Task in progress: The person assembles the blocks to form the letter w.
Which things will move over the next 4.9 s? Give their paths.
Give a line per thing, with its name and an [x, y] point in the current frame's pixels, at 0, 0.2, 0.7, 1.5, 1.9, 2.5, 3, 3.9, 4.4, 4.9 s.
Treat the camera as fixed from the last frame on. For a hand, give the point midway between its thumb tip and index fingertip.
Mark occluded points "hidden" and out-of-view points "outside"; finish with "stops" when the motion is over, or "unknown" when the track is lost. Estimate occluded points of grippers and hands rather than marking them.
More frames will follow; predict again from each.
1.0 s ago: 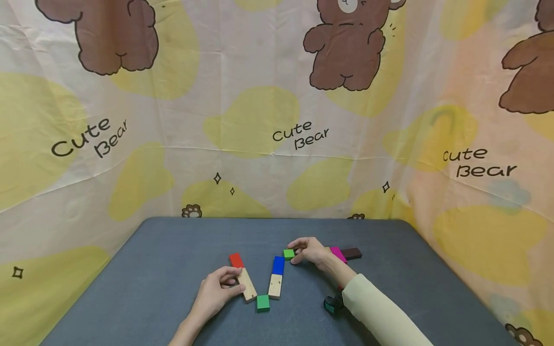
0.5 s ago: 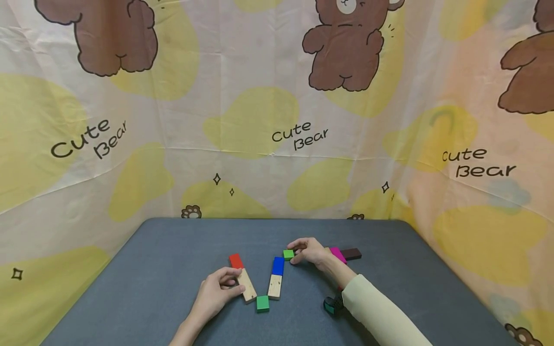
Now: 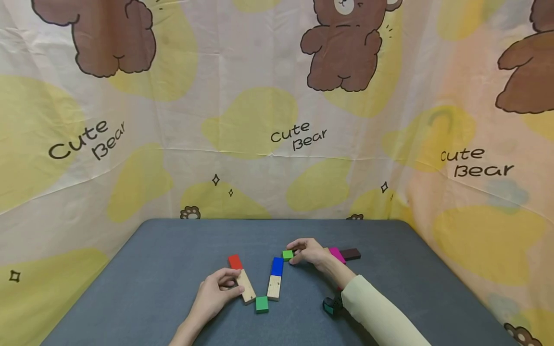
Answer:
right hand: [286, 256] [286, 256] [286, 255] [297, 257] [317, 261] [343, 270] [348, 264] [342, 263] [338, 258] [336, 256]

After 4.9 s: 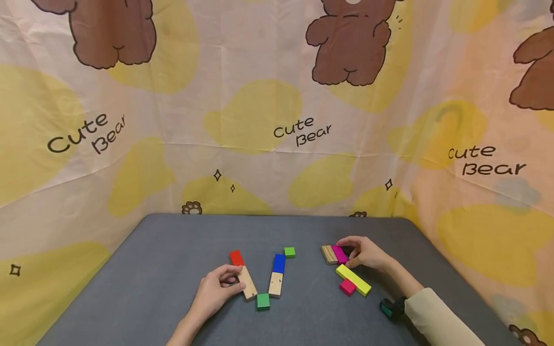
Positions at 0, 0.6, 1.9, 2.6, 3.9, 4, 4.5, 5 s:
magenta rectangular block: [340, 254] [344, 256] [322, 252] [308, 264] [304, 262] stops
right hand: [339, 255] [343, 256] [321, 252] [307, 262] [301, 261] stops

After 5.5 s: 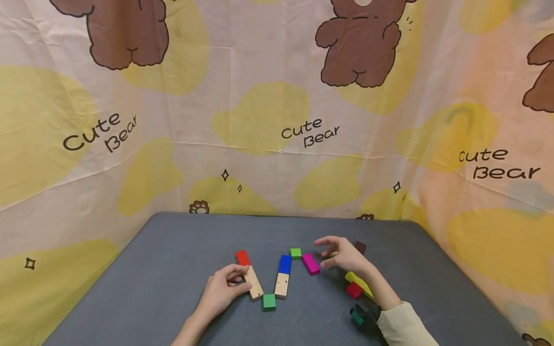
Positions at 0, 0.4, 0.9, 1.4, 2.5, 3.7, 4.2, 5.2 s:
striped wooden block: hidden [335, 255] [335, 255] [335, 257] [335, 257] [332, 252] [329, 277] [325, 286]
right hand: [315, 255] [328, 247] [331, 251] [330, 255] [331, 256] [327, 252] [322, 274] [323, 283]

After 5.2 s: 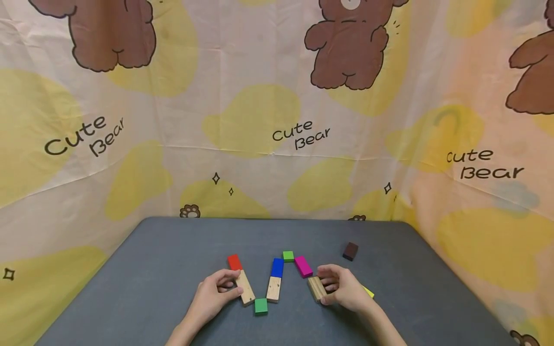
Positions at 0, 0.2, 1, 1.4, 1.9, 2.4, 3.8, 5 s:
pinkish red cube: [346, 293] [346, 293] [346, 293] [346, 293] [346, 293] [346, 293] [348, 299] [331, 299]
right hand: [315, 286] [315, 285] [313, 283] [312, 283] [315, 277] [344, 291] [346, 298] [328, 298]

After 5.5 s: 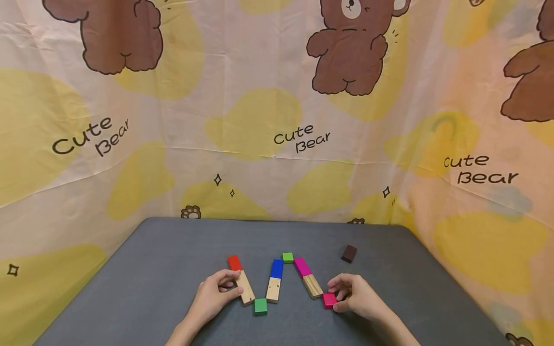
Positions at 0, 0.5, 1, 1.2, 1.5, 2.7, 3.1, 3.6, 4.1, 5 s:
right hand: [327, 299] [340, 284] [349, 279] [352, 280] [353, 282] [349, 290] [347, 290] [348, 294] [347, 293] [346, 288]

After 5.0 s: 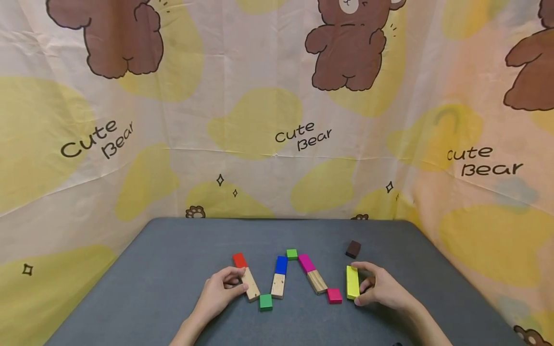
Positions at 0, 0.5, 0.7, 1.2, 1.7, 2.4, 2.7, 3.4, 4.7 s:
long yellow block: [352, 283] [351, 279] [351, 276] [345, 272] stops
right hand: [349, 283] [348, 281] [347, 279] [342, 275] [342, 276] [343, 276] [344, 276] [348, 273] [358, 248]

